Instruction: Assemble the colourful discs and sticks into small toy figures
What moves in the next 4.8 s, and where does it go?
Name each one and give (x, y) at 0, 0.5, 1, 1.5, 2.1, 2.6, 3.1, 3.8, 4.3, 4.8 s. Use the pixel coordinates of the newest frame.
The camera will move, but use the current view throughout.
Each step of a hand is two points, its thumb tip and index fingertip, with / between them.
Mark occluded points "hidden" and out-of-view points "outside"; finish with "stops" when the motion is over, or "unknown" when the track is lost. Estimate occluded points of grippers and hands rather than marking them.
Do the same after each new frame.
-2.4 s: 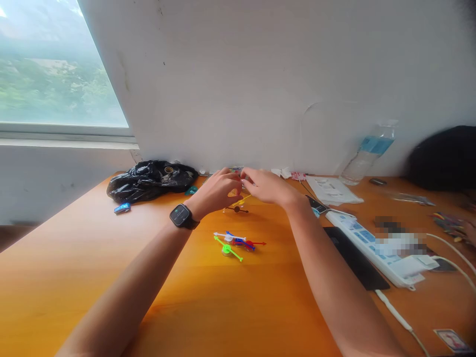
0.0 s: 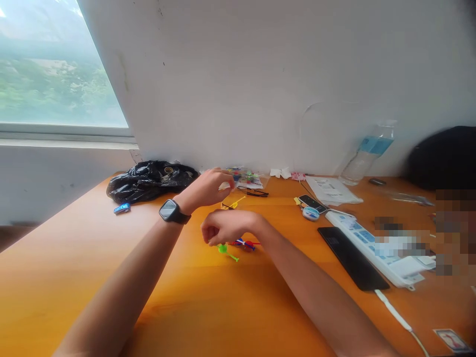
green disc-and-stick toy: (223, 248) (242, 167) (231, 189) (235, 200) (235, 190) (233, 189) (237, 202) stops
white disc-and-stick toy: (228, 237) (228, 237) (228, 237) (228, 237) (228, 237) (228, 237) (228, 237) (228, 237) (227, 236) (218, 229)
left hand: (229, 187)/(233, 191) (226, 187)/(231, 190) (226, 189)/(231, 193) (224, 189)/(230, 192) (227, 183)/(231, 181) (224, 183)/(232, 179) (229, 189)/(240, 183) (223, 187)/(224, 192) stops
right hand: (215, 246)/(211, 244) (251, 150)/(252, 151) (232, 180)/(230, 182) (233, 184)/(236, 192) (238, 179)/(237, 183) (239, 182)/(239, 186) (247, 199)/(246, 198) (238, 201)/(241, 205) (232, 245)/(238, 241) (222, 231)/(227, 228)

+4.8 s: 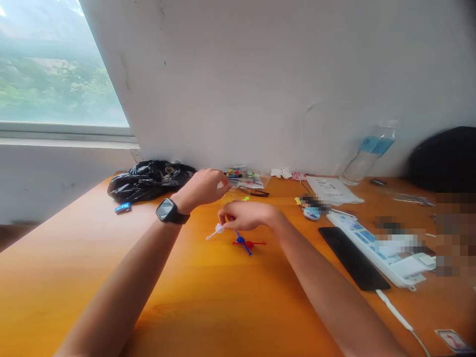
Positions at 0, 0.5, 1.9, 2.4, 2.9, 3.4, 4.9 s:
clear plastic zip bag: (234, 196) (235, 202) (229, 202) (230, 205) (227, 205) (225, 205) (236, 209)
white disc-and-stick toy: (219, 228) (243, 174) (225, 204) (225, 207) (223, 208) (220, 206) (230, 210)
blue disc-and-stick toy: (241, 241) (241, 241) (241, 241) (241, 241) (240, 240) (235, 233) (238, 184)
left hand: (231, 185)/(226, 190) (227, 185)/(222, 190) (224, 186)/(224, 188) (222, 193)/(225, 193) (219, 191)/(222, 193) (215, 188)/(220, 190) (227, 185)/(227, 193)
right hand: (223, 230)/(228, 228) (252, 173)/(250, 179) (242, 188)/(240, 194) (240, 191)/(239, 195) (243, 255)/(253, 241) (249, 238)/(252, 236) (245, 178)/(239, 181)

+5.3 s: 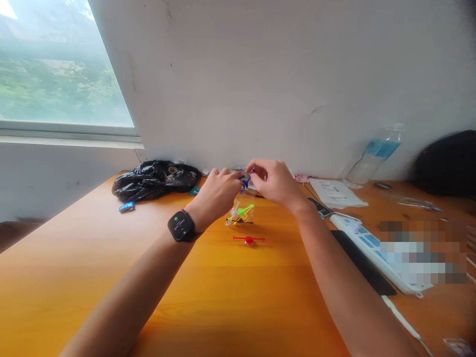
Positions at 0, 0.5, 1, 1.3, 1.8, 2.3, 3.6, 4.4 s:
clear plastic zip bag: (239, 210) (241, 210) (242, 210) (242, 210) (239, 203) (229, 211) stops
blue disc-and-stick toy: (245, 182) (247, 186) (242, 196) (242, 206) (241, 203) hidden (232, 214) (232, 216)
red disc-and-stick toy: (248, 240) (248, 240) (248, 240) (248, 240) (248, 240) (248, 240) (233, 191) (232, 195)
left hand: (233, 188)/(232, 196) (233, 187)/(231, 197) (235, 190)/(234, 197) (238, 191)/(239, 195) (228, 185)/(229, 190) (221, 190)/(225, 193) (223, 192)/(223, 196) (221, 196)/(223, 199)
right hand: (253, 174)/(248, 177) (257, 179)/(253, 182) (250, 187)/(244, 194) (247, 192)/(244, 199) (249, 192)/(248, 196) (248, 235)/(243, 235) (235, 182)/(235, 186) (234, 183)/(233, 188)

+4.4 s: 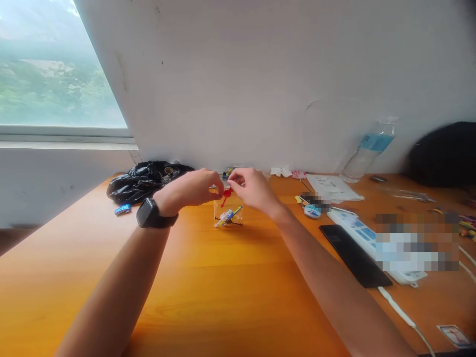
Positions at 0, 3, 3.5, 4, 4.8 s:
clear plastic zip bag: (228, 211) (229, 251) (227, 252) (238, 248) (247, 238)
green disc-and-stick toy: hidden (232, 253) (230, 254) (239, 252) (243, 242)
blue disc-and-stick toy: (229, 215) (231, 248) (229, 249) (238, 244) (246, 236)
red disc-and-stick toy: (227, 193) (219, 245) (217, 247) (227, 241) (239, 231)
right hand: (230, 182)/(229, 187) (252, 232)/(247, 226) (251, 233)/(248, 228) (253, 224)/(259, 226) (258, 220)/(261, 212)

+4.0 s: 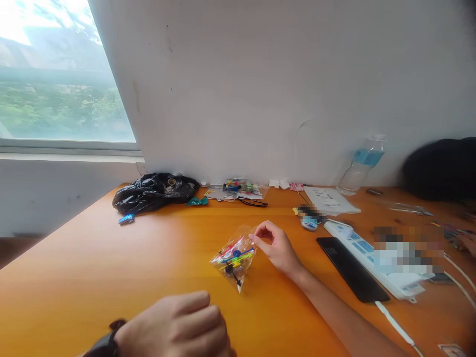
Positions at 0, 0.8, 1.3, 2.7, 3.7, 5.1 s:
clear plastic zip bag: (236, 258) (245, 249) (241, 267) (245, 270) (245, 262) (232, 244)
green disc-and-stick toy: (237, 262) (241, 253) (243, 276) (249, 275) (248, 267) (235, 247)
blue disc-and-stick toy: (236, 254) (245, 246) (243, 263) (247, 265) (246, 256) (233, 240)
red disc-and-stick toy: (225, 251) (237, 241) (231, 270) (235, 269) (234, 265) (224, 240)
right hand: (251, 234)/(257, 236) (256, 230)/(259, 222) (249, 238)/(250, 227) (248, 236)/(249, 237) (249, 235)/(247, 233) (274, 212)/(272, 215)

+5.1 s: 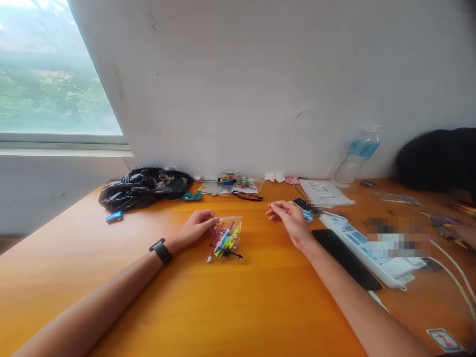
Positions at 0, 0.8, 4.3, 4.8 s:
clear plastic zip bag: (225, 240) (231, 256) (195, 187) (195, 187)
green disc-and-stick toy: (229, 243) (231, 254) hidden hidden
blue disc-and-stick toy: (227, 235) (224, 254) hidden hidden
left hand: (223, 219)/(219, 228) (236, 282)/(250, 236) unknown
right hand: (269, 205)/(267, 209) (248, 227)/(246, 233) (243, 234)/(244, 242) (243, 235)/(243, 244)

